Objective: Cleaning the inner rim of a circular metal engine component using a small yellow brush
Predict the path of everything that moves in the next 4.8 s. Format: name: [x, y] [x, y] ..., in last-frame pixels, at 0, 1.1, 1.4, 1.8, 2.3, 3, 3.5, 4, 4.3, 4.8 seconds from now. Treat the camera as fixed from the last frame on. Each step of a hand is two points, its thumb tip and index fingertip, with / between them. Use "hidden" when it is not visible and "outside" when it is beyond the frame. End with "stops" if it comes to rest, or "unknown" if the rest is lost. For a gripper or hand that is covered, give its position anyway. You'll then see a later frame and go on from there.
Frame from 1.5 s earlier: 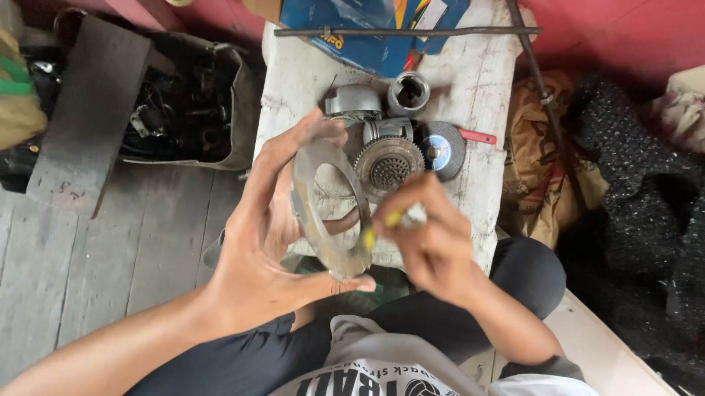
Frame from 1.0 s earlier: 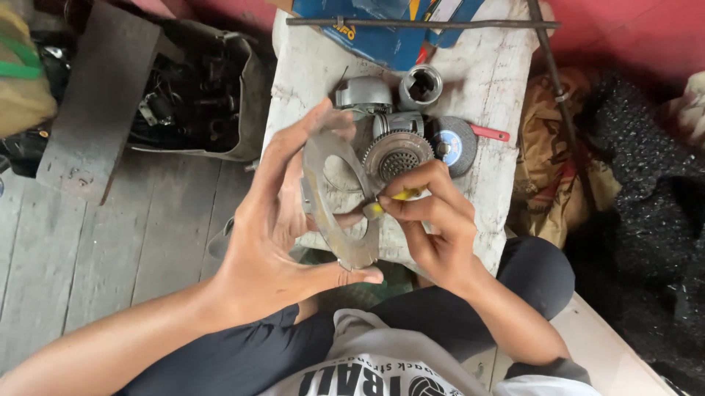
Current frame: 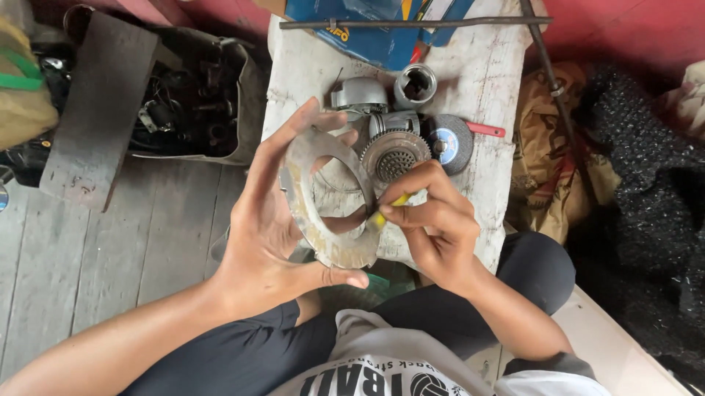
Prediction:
flat metal ring plate: [333, 198] [364, 232] [371, 240] [388, 234] [377, 210] [373, 210] [369, 208] stops
small yellow brush: [397, 204] [406, 187] [408, 187] [406, 212] [398, 234] stops
left hand: [366, 287]/[311, 112] [365, 329]/[368, 153] [373, 326]/[384, 165] [386, 316]/[396, 166] [384, 294]/[384, 151] [383, 287]/[378, 147] [384, 272]/[367, 140] [388, 270]/[354, 122] [388, 269]/[359, 126] [390, 272]/[361, 128]
right hand: [391, 211]/[388, 223] [399, 191]/[402, 200] [397, 194]/[404, 204] [398, 216]/[402, 230] [393, 236]/[386, 254] [387, 240]/[386, 254] [387, 239]/[386, 253] [388, 235]/[397, 233] stops

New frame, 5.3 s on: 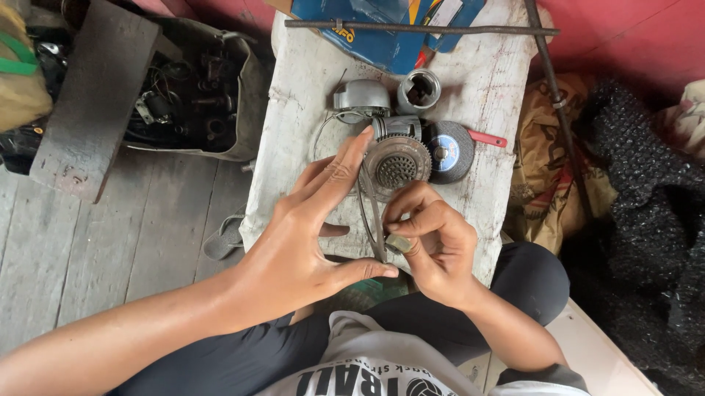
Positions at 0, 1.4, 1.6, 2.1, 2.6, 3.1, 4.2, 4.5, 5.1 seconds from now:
flat metal ring plate: [371, 215] [383, 242] stops
small yellow brush: [400, 241] [405, 226] [408, 228] [410, 234] [410, 235] [410, 236] [410, 235] [410, 235] [408, 250]
left hand: [387, 280]/[370, 134] [391, 307]/[394, 166] [389, 312]/[400, 178] [373, 306]/[404, 182] [369, 305]/[401, 187] [368, 308]/[404, 190] [369, 305]/[401, 190] [368, 305]/[401, 190] [371, 285]/[381, 189]
right hand: [392, 236]/[399, 237] [397, 230]/[406, 225] [398, 232]/[406, 226] [400, 233]/[406, 229] [398, 236]/[405, 229] [399, 236]/[406, 230] [397, 236]/[407, 229] [398, 236]/[406, 230] [404, 253]/[409, 246]

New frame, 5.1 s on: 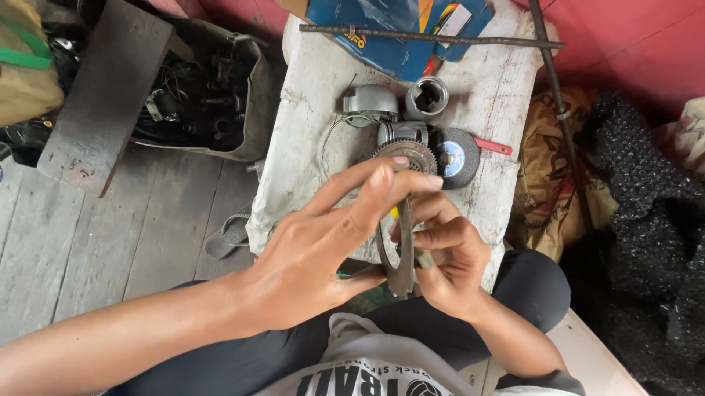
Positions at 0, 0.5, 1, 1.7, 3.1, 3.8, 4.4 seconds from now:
flat metal ring plate: [397, 236] [401, 236] [404, 240] [406, 240] [366, 212] [389, 243] [388, 237]
small yellow brush: [416, 247] [424, 254] [411, 232] [410, 231] [393, 244] [408, 205] [399, 196]
left hand: [378, 281]/[400, 180] [391, 245]/[428, 242] [386, 210]/[392, 221] [387, 249]/[422, 235] [370, 276]/[375, 131] [379, 303]/[412, 177] [379, 301]/[408, 170]
right hand: [412, 251]/[418, 244] [419, 255]/[426, 248] [409, 261]/[428, 247] [424, 258]/[433, 245] [392, 250]/[400, 252] [399, 224]/[416, 225] [400, 208]/[406, 207]

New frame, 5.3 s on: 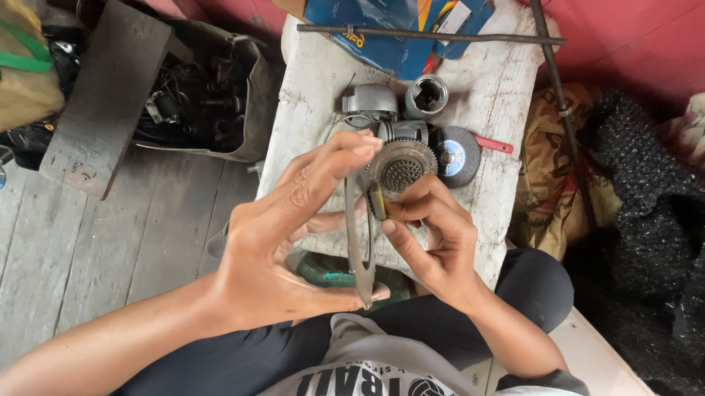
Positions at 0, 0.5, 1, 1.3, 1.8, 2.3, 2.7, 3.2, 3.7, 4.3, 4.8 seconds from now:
flat metal ring plate: [360, 229] [344, 195] [358, 205] [372, 218] [394, 244] [398, 241] [392, 235] [390, 237] [379, 218] [388, 258] [394, 249]
small yellow brush: [381, 206] [376, 231] [384, 255] [389, 251] [419, 222] [415, 236] [412, 233] [406, 222] [391, 226] [408, 255] [409, 237]
left hand: [380, 295]/[366, 155] [373, 255]/[339, 121] [364, 265]/[370, 137] [369, 265]/[391, 159] [379, 294]/[425, 197] [382, 287]/[422, 183] [376, 285]/[423, 178] [383, 285]/[420, 179] [378, 274]/[396, 154] [394, 312]/[410, 183] [400, 308]/[415, 189]
right hand: [386, 228]/[390, 224] [381, 245]/[392, 247] [381, 264]/[397, 265] [388, 260]/[402, 260] [411, 242]/[428, 238] [412, 221]/[421, 214] [405, 233]/[416, 227] [401, 231]/[411, 227] [391, 244]/[399, 239] [401, 264]/[408, 266] [405, 248]/[415, 252]

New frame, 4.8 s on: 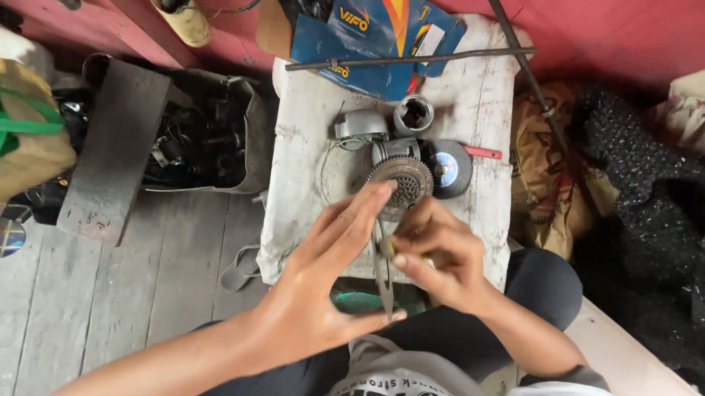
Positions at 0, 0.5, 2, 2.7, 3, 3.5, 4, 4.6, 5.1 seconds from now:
flat metal ring plate: [382, 264] [379, 254] [376, 250] [376, 256] [385, 265] [386, 270] [377, 259] [364, 255] [364, 256]
small yellow brush: [399, 251] [388, 252] [386, 234] [396, 264] [387, 226] [395, 231] [396, 233] [397, 243] [391, 234]
left hand: [397, 320]/[390, 208] [388, 311]/[385, 187] [392, 307]/[369, 177] [391, 311]/[373, 184] [398, 325]/[380, 190] [401, 327]/[381, 198] [395, 322]/[370, 185] [389, 320]/[362, 182] [385, 316]/[358, 184]
right hand: [396, 262]/[406, 264] [393, 261]/[400, 259] [391, 246]/[401, 249] [396, 266]/[404, 267] [395, 241]/[402, 243] [399, 243]/[409, 246] [398, 246]/[405, 247] [396, 256]/[407, 258] [391, 248]/[400, 252]

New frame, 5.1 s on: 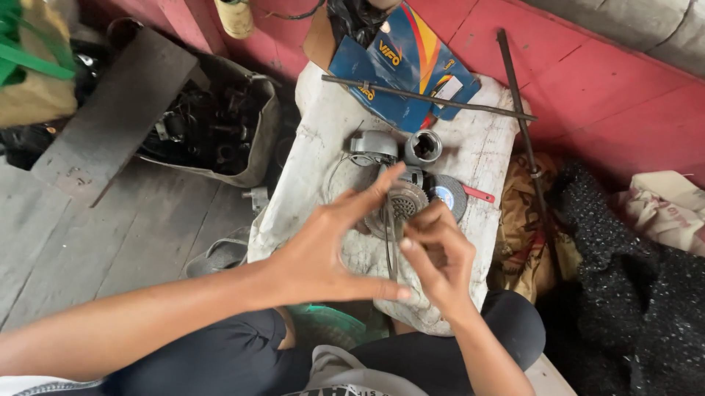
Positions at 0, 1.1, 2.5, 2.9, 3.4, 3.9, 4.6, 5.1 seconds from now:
flat metal ring plate: [391, 236] [407, 248] [389, 221] [383, 219] [390, 237] [399, 260] [373, 196] [395, 222]
small yellow brush: [405, 232] [415, 255] [410, 233] [398, 270] [394, 274] [420, 230] [394, 254] [405, 251]
left hand: [399, 295]/[401, 172] [411, 314]/[422, 182] [393, 290]/[396, 152] [368, 253]/[403, 165] [383, 306]/[410, 179] [391, 324]/[427, 210] [377, 276]/[380, 153] [399, 281]/[420, 191]
right hand: [402, 245]/[410, 250] [413, 263]/[418, 263] [402, 239]/[404, 235] [391, 277]/[395, 279] [397, 276]/[400, 272] [406, 234]/[412, 217] [390, 262]/[385, 247] [403, 260]/[407, 249]

